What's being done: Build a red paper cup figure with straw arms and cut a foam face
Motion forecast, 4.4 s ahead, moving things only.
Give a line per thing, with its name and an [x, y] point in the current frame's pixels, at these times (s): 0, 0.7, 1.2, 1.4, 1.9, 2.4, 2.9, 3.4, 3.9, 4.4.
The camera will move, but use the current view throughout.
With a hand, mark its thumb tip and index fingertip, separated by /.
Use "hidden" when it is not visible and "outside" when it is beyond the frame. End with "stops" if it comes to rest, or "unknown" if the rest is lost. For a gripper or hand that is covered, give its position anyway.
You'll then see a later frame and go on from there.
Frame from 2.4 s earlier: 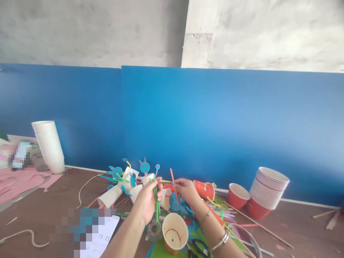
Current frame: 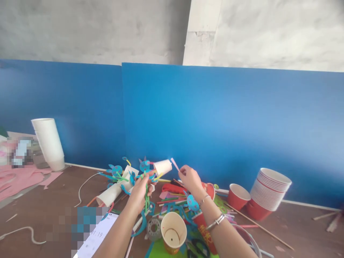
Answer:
bunch of green and pink straws: [146, 197] [162, 202] [162, 203] [164, 202] [167, 208] [170, 215] [175, 221] [175, 222] [183, 210] [184, 212]
white cup figure with straw arms: [163, 168] hidden hidden hidden [171, 193] stops
left hand: [151, 173]/[153, 175] [164, 176]/[169, 172] [165, 178]/[172, 176] [166, 179]/[173, 177] [179, 186]/[180, 194] [185, 195]/[183, 204] [193, 213]/[192, 221] [192, 211]/[192, 217] [191, 200]/[191, 209] [192, 202]/[192, 209]
right hand: [182, 171]/[180, 171] [167, 202]/[167, 202] [169, 197]/[169, 206] [168, 205]/[171, 210] [188, 186]/[183, 188] [182, 190]/[174, 195] [178, 202]/[177, 204] [178, 196]/[177, 204] [189, 184]/[186, 193] [187, 186]/[186, 194]

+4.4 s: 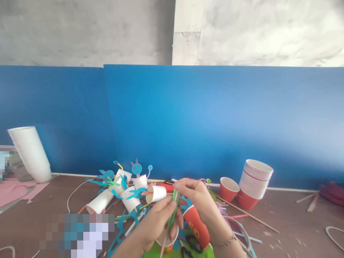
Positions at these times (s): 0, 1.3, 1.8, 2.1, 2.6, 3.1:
bunch of green and pink straws: [173, 210] [159, 197] [160, 198] stops
black-handled scissors: [187, 249] [187, 249] [188, 245] [188, 235] [189, 216] [190, 216]
left hand: [180, 199]/[182, 205] [168, 188]/[168, 196] [171, 195]/[169, 203] [169, 194]/[163, 208] [169, 196]/[163, 212] [170, 196]/[163, 212]
right hand: [175, 184]/[175, 192] [186, 225]/[189, 238] [199, 250]/[187, 243] unknown

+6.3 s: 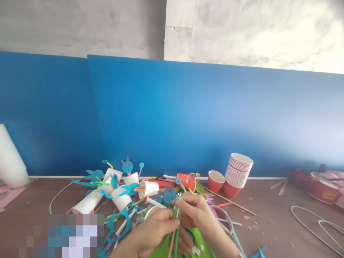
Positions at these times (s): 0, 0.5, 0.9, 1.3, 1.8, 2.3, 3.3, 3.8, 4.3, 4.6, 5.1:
bunch of green and pink straws: [175, 225] [172, 223] [164, 212] [153, 203] [136, 190] [129, 188] [122, 186] [118, 183] stops
red cup figure with blue foam face: [186, 216] [186, 216] [186, 216] [187, 209] [183, 197] [168, 175] [159, 194] [159, 194] [156, 174] [149, 173] [142, 176]
left hand: [186, 219]/[189, 227] [186, 208]/[185, 217] [173, 199]/[173, 204] [162, 188]/[162, 190] [144, 176]/[143, 177] [137, 173]/[137, 174] [131, 171]/[133, 180] [126, 169]/[130, 175] [127, 169]/[130, 180] stops
right hand: [173, 199]/[182, 218] [175, 196]/[177, 215] [219, 216]/[221, 220] [193, 223]/[189, 203] [189, 207]/[187, 192] [168, 181]/[174, 176] [140, 231]/[137, 232] [186, 193]/[178, 190] [168, 168]/[169, 169] [157, 162]/[158, 161] [166, 157]/[167, 164]

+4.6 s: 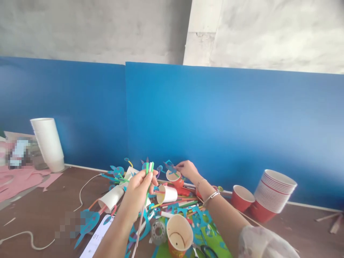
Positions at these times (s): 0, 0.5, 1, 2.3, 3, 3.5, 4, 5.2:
bunch of green and pink straws: [147, 183] [147, 184] [146, 183] [145, 181] [150, 186] [151, 183] [172, 199] [174, 203]
small clear tape roll: [158, 231] [158, 231] [158, 231] [158, 231] [157, 226] [155, 246] [190, 203] [191, 207]
left hand: [154, 171]/[156, 183] [155, 171]/[156, 184] [155, 171]/[157, 175] [153, 170]/[155, 180] [160, 174]/[160, 178] [163, 176]/[160, 182] [191, 201]/[187, 192] [192, 201]/[190, 204]
right hand: [176, 167]/[176, 166] [187, 163]/[187, 170] [161, 234]/[157, 243] [174, 182]/[180, 170] [161, 241]/[152, 229] [157, 253]/[157, 248] [195, 209]/[188, 210] [195, 210]/[186, 215]

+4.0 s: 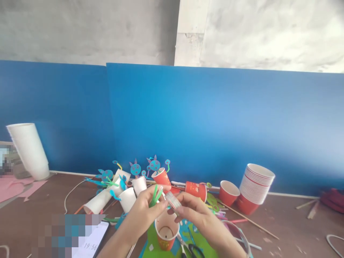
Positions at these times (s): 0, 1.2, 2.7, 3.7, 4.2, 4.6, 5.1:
bunch of green and pink straws: [154, 199] [155, 203] [160, 205] [156, 202] [156, 210] hidden hidden
small clear tape roll: [173, 201] [175, 206] [177, 205] [174, 206] [175, 204] [180, 206] [179, 207]
left hand: [171, 200]/[170, 191] [172, 200]/[172, 203] [177, 206]/[174, 209] [173, 205]/[171, 207] [167, 208]/[167, 207] [97, 238]/[89, 212] [96, 239]/[96, 204]
right hand: [175, 207]/[170, 209] [177, 208]/[169, 214] [180, 210]/[175, 216] [177, 207]/[171, 213] [181, 206]/[171, 208] [182, 205]/[180, 214] [181, 206]/[177, 213]

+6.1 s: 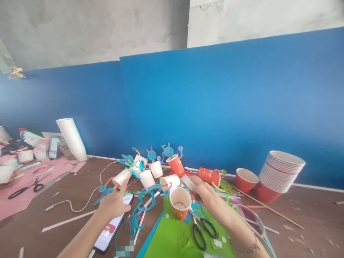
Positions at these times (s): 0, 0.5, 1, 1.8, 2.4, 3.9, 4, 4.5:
bunch of green and pink straws: hidden [158, 180] [185, 186] [181, 183] [178, 180] [176, 181] stops
small clear tape roll: [188, 183] [189, 180] [189, 171] [191, 172] [191, 174] stops
left hand: [124, 205]/[127, 180] [169, 178]/[170, 182] [180, 188]/[195, 176] [185, 184]/[194, 173] [189, 181]/[192, 176] [188, 180]/[191, 182] [188, 180]/[189, 183] [187, 181]/[191, 176]
right hand: [192, 186]/[186, 188] [193, 181]/[189, 191] [192, 177]/[187, 183] [190, 178]/[187, 186] [189, 179]/[188, 188] [188, 178]/[189, 189] [188, 179]/[192, 191] [189, 179]/[193, 191]

